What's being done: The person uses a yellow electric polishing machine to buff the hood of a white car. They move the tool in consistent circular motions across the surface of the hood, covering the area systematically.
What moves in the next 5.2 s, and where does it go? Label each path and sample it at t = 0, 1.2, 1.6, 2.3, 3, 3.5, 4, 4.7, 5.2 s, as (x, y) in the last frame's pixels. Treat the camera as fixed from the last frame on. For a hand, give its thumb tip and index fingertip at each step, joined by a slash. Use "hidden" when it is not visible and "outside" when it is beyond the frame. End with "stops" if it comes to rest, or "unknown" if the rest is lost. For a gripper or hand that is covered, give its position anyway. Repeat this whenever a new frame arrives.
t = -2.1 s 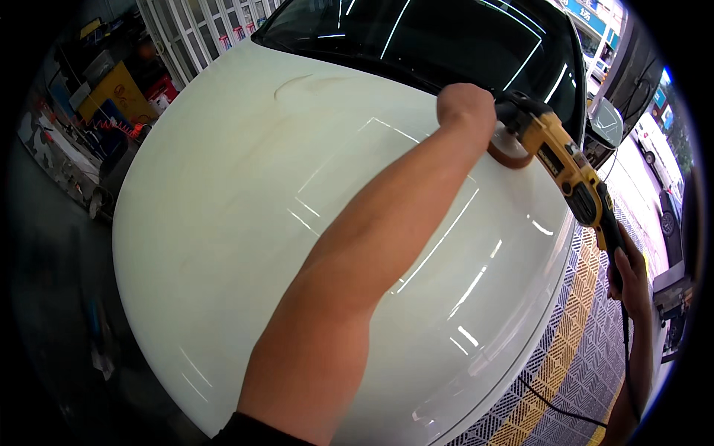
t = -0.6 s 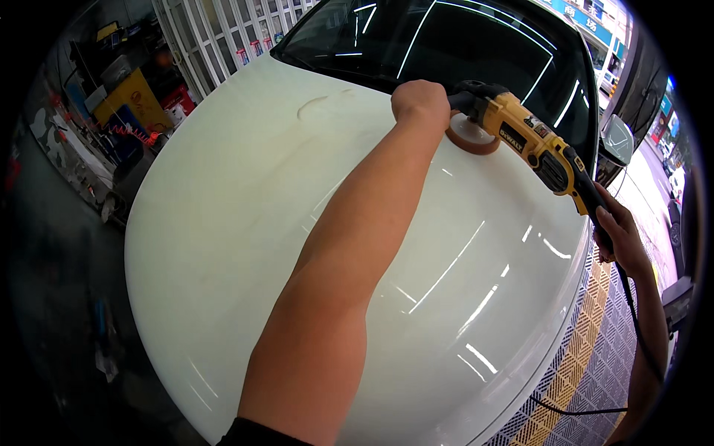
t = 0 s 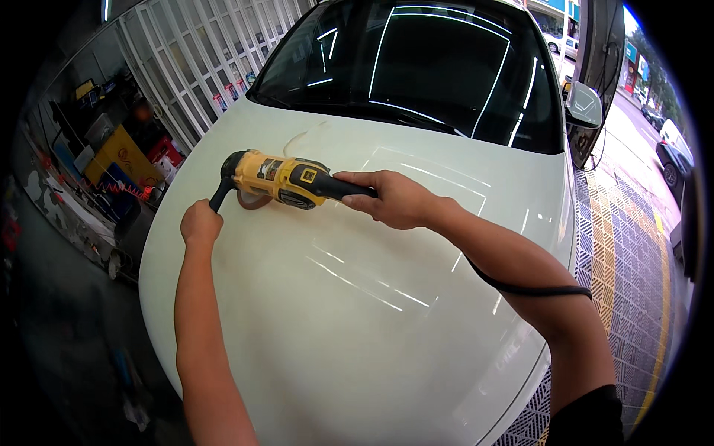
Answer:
yellow and black electric polisher: (283, 180) (269, 197) (382, 135) (416, 139) (413, 148) (432, 168) (211, 314) (362, 144) (288, 187)
left hand: (213, 213)/(212, 210) (204, 231)/(201, 229) (295, 154)/(293, 150) (313, 158)/(310, 154) (302, 155)/(302, 151) (317, 176)/(316, 171) (173, 341)/(172, 340) (266, 166)/(266, 162) (216, 224)/(213, 222)
right hand: (352, 198)/(345, 179) (333, 216)/(325, 193) (459, 168)/(453, 147) (493, 182)/(483, 160) (483, 197)/(476, 170) (515, 239)/(508, 205) (283, 360)/(265, 326) (430, 186)/(427, 165) (358, 218)/(351, 196)

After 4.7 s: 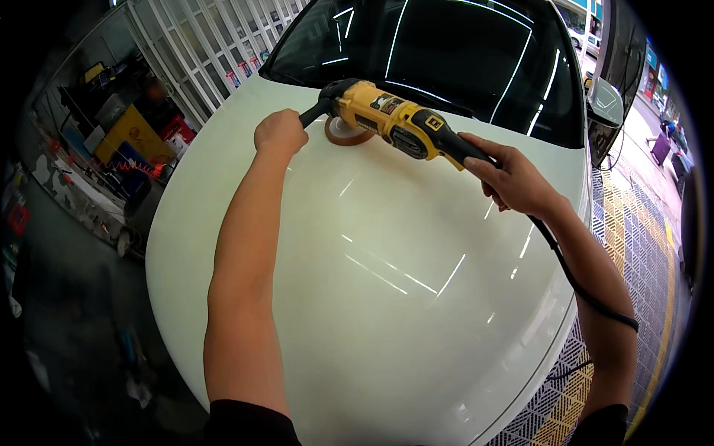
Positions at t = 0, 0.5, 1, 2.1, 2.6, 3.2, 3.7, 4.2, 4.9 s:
yellow and black electric polisher: (395, 117) (315, 156) (348, 152) (591, 168) (489, 142) (347, 100) (407, 109) (237, 261) (418, 124)
left hand: (291, 135)/(290, 131) (234, 193)/(231, 191) (258, 176)/(251, 173) (324, 127)/(306, 120) (341, 91)/(335, 100) (260, 129)/(259, 123) (299, 128)/(298, 126) (185, 291)/(181, 289) (305, 139)/(303, 135)
right hand: (466, 164)/(462, 143) (393, 190)/(384, 168) (428, 203)/(420, 176) (626, 252)/(630, 234) (560, 214)/(556, 186) (412, 121)/(409, 103) (481, 146)/(474, 125) (320, 304)/(304, 272) (491, 175)/(483, 153)

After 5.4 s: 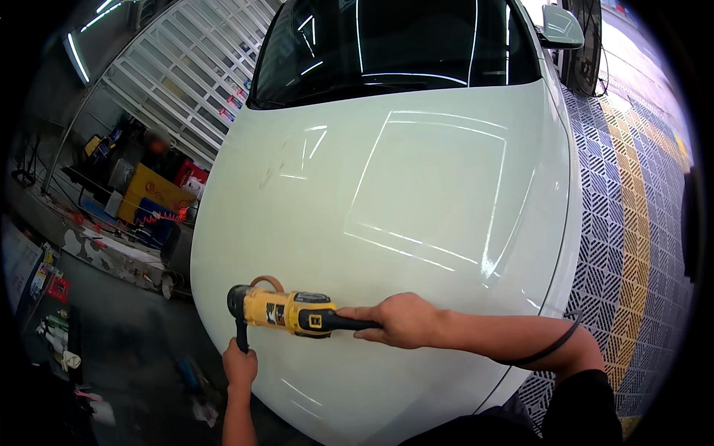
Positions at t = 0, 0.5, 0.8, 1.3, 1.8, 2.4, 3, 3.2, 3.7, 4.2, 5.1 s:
yellow and black electric polisher: (288, 312) (342, 190) (404, 123) (308, 307) (334, 261) (375, 167) (350, 240) (417, 158) (408, 227) (301, 363) (394, 188)
left hand: (249, 349)/(244, 346) (274, 228)/(271, 224) (316, 155)/(315, 150) (257, 339)/(252, 336) (269, 291)/(264, 287) (301, 180)/(297, 205) (281, 252)/(278, 273) (335, 164)/(322, 190) (320, 231)/(309, 253) (252, 374)/(257, 386) (314, 192)/(303, 218)
right hand: (362, 336)/(341, 310) (418, 230)/(406, 198) (471, 167)/(467, 143) (389, 344)/(370, 315) (416, 308)/(402, 273) (449, 210)/(441, 182) (440, 290)/(425, 251) (496, 210)/(487, 181) (492, 289)/(483, 250) (381, 400)/(359, 374) (481, 248)/(465, 215)

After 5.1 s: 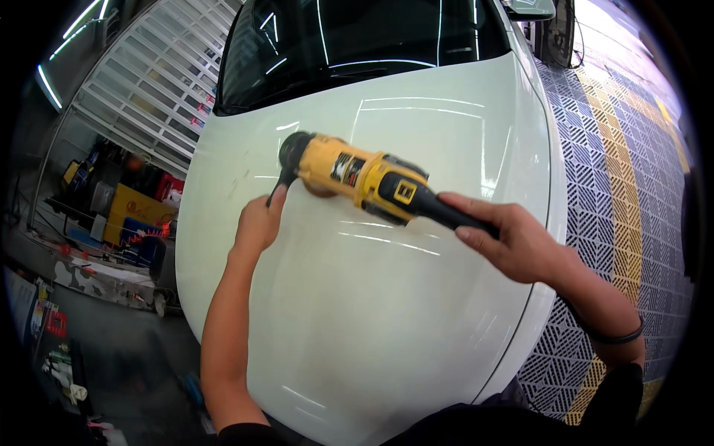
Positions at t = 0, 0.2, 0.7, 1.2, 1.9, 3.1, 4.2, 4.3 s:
yellow and black electric polisher: (361, 178) (308, 263) (393, 126) (412, 114) (385, 126) (313, 115) (306, 360) (308, 365)
left hand: (281, 190)/(274, 219) (245, 272)/(245, 294) (313, 130)/(299, 158) (330, 113)/(315, 144) (308, 131)/(294, 158) (261, 128)/(255, 159) (253, 364)/(257, 377) (254, 373)/(259, 386)
right hand: (461, 235)/(440, 200) (412, 304)/(384, 272) (485, 190)/(472, 154) (498, 181)/(487, 146) (476, 189)/(461, 153) (387, 132)/(376, 113) (405, 402)/(381, 378) (403, 409)/(377, 387)

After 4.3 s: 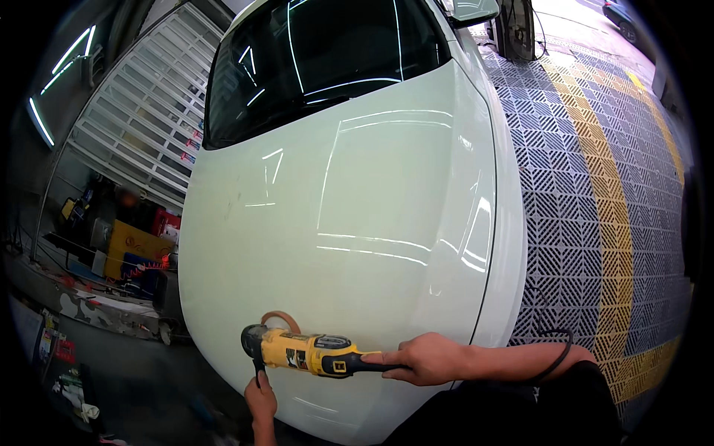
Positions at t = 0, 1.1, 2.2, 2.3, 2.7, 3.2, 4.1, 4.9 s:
yellow and black electric polisher: (307, 352) (457, 220) (337, 224) (335, 183) (334, 154) (294, 359) (379, 104) (281, 343)
left hand: (261, 371)/(267, 385) (368, 216)/(347, 245) (275, 236)/(271, 262) (276, 194)/(268, 223) (281, 171)/(274, 201) (257, 381)/(266, 394) (319, 108)/(308, 136) (246, 369)/(257, 385)
right hand: (389, 377)/(364, 358) (535, 278)/(524, 246) (420, 263)/(403, 235) (408, 216)/(395, 191) (401, 174)/(391, 156) (366, 374)/(342, 358) (441, 125)/(435, 110) (348, 351)/(327, 337)

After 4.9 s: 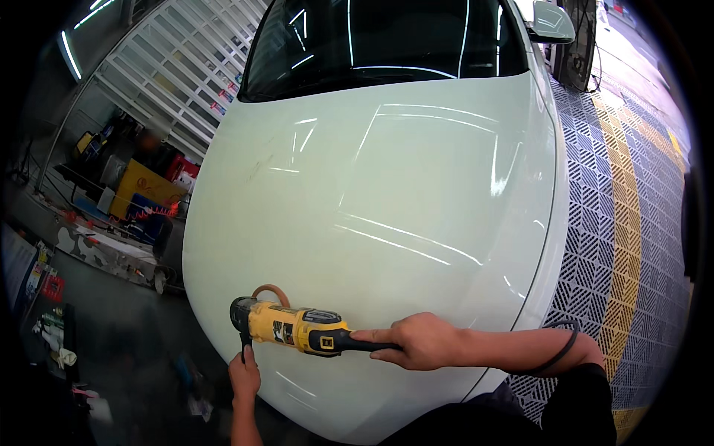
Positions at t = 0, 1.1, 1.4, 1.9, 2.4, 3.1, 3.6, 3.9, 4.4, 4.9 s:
yellow and black electric polisher: (295, 329) (392, 85) (331, 156) (277, 316) (343, 169) (398, 90) (385, 176) (309, 306) (346, 341) (426, 215)
left hand: (246, 345)/(253, 364) (330, 93)/(316, 117) (274, 176)/(268, 205) (243, 336)/(249, 352) (280, 187)/(271, 216) (335, 97)/(321, 124) (309, 182)/(295, 212) (254, 315)/(253, 333) (279, 345)/(277, 359) (341, 202)/(321, 230)
right hand: (378, 358)/(357, 337) (453, 105)/(449, 93) (404, 181)/(394, 162) (351, 340)/(332, 320) (424, 200)/(409, 176) (464, 113)/(460, 99) (472, 226)/(459, 198) (390, 347)/(370, 321) (437, 390)/(419, 364) (504, 293)/(499, 256)

